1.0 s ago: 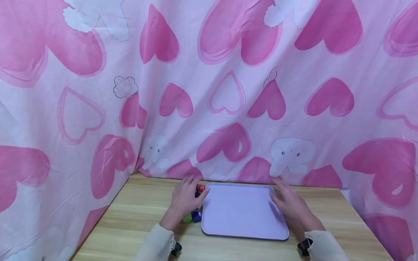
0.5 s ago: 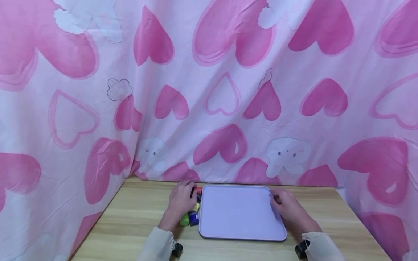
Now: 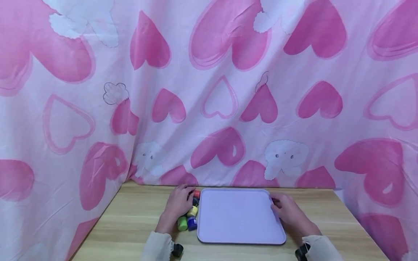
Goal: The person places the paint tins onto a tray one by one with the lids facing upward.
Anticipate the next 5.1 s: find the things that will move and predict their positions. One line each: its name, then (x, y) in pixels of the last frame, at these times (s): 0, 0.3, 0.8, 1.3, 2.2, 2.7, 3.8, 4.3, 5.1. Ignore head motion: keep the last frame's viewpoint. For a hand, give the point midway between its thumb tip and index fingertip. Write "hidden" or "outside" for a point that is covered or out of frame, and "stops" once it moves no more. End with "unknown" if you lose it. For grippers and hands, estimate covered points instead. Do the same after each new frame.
red paint tin: (197, 194) (197, 194) (197, 194) (196, 193) (199, 189) (204, 191) stops
left hand: (194, 192) (194, 192) (192, 193) (194, 194) (197, 190) (204, 192) (194, 188) (189, 189) (192, 192)

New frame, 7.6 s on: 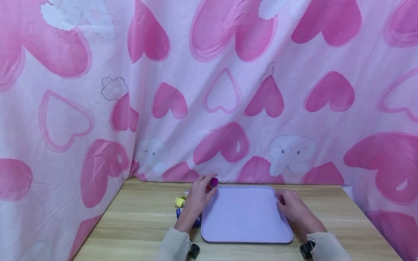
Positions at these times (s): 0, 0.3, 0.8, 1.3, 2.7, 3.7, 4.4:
left hand: (217, 183) (222, 183) (221, 186) (220, 189) (196, 185) (192, 194) (193, 191)

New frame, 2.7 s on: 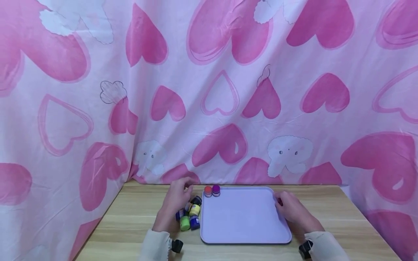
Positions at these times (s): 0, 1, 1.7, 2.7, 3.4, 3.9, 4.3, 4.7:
ochre paint tin: hidden (187, 195) (188, 191) (202, 187) (215, 184) (219, 183) (222, 185) (224, 188)
left hand: (195, 187) (191, 195) (192, 192) (205, 188) (216, 185) (223, 185) (226, 188) (227, 192)

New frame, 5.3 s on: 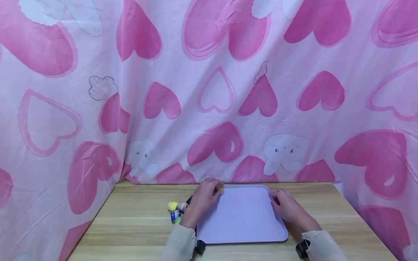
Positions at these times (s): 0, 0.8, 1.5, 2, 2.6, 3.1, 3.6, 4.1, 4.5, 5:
black paint tin: (194, 202) (194, 202) (194, 202) (191, 199) (188, 196) (187, 196) (187, 193) (190, 191) (195, 190) (210, 189)
left hand: (223, 190) (208, 189) (196, 194) (197, 199) (194, 196) (192, 197) (193, 194) (196, 192) (202, 192) (215, 190)

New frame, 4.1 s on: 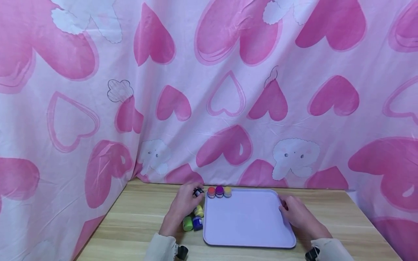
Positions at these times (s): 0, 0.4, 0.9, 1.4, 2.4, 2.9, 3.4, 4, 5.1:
black paint tin: (198, 191) (203, 191) (217, 190) (227, 185) (238, 188) (236, 191) stops
left hand: (204, 193) (209, 193) (223, 192) (232, 185) (241, 190) (237, 193) (232, 190) (216, 192) (195, 202)

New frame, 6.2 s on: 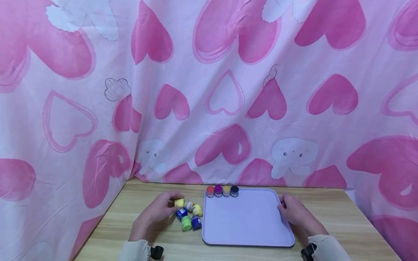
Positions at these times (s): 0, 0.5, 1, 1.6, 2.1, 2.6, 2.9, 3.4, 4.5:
yellow paint tin: (179, 203) (181, 198) (185, 196) (194, 194) (205, 193) (209, 197) stops
left hand: (181, 205) (183, 200) (186, 194) (197, 196) (208, 195) (211, 200) (212, 200) (210, 198) (191, 199)

